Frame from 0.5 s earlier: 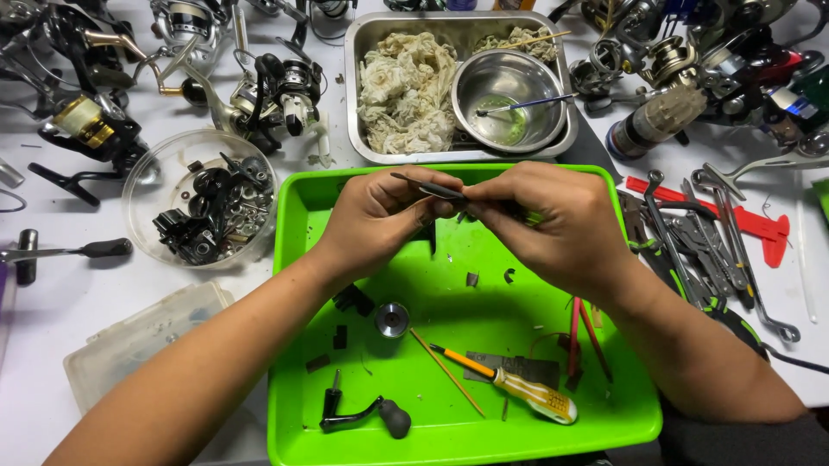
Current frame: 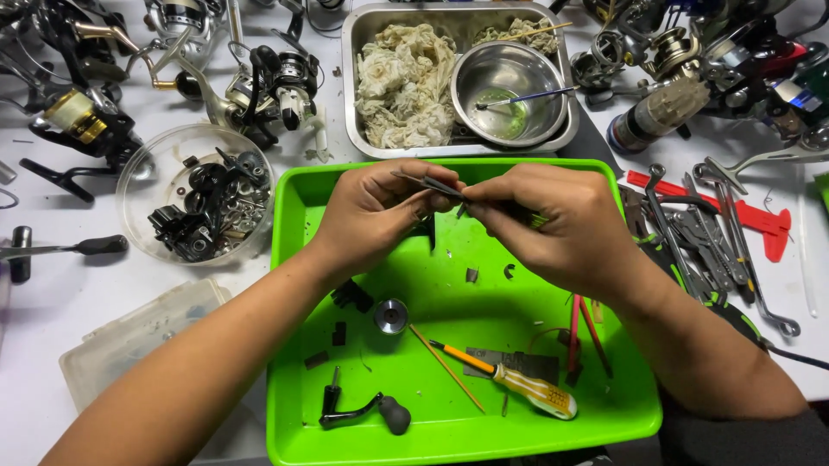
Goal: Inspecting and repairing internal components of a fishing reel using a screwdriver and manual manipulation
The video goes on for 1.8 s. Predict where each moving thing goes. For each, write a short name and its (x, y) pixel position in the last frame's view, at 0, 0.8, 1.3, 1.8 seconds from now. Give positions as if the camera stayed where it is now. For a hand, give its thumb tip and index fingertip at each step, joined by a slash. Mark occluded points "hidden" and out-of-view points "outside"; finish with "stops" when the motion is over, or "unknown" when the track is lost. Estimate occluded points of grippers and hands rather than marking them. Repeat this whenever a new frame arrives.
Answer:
dark slender metal hand tool: (444, 189) (446, 184) (447, 177) (479, 130)
left hand: (444, 203)/(453, 185) (449, 202)/(457, 182) (447, 194)/(457, 176) (436, 181)/(447, 153)
right hand: (473, 206)/(466, 193) (473, 202)/(469, 190) (467, 199)/(467, 184) (496, 170)/(495, 149)

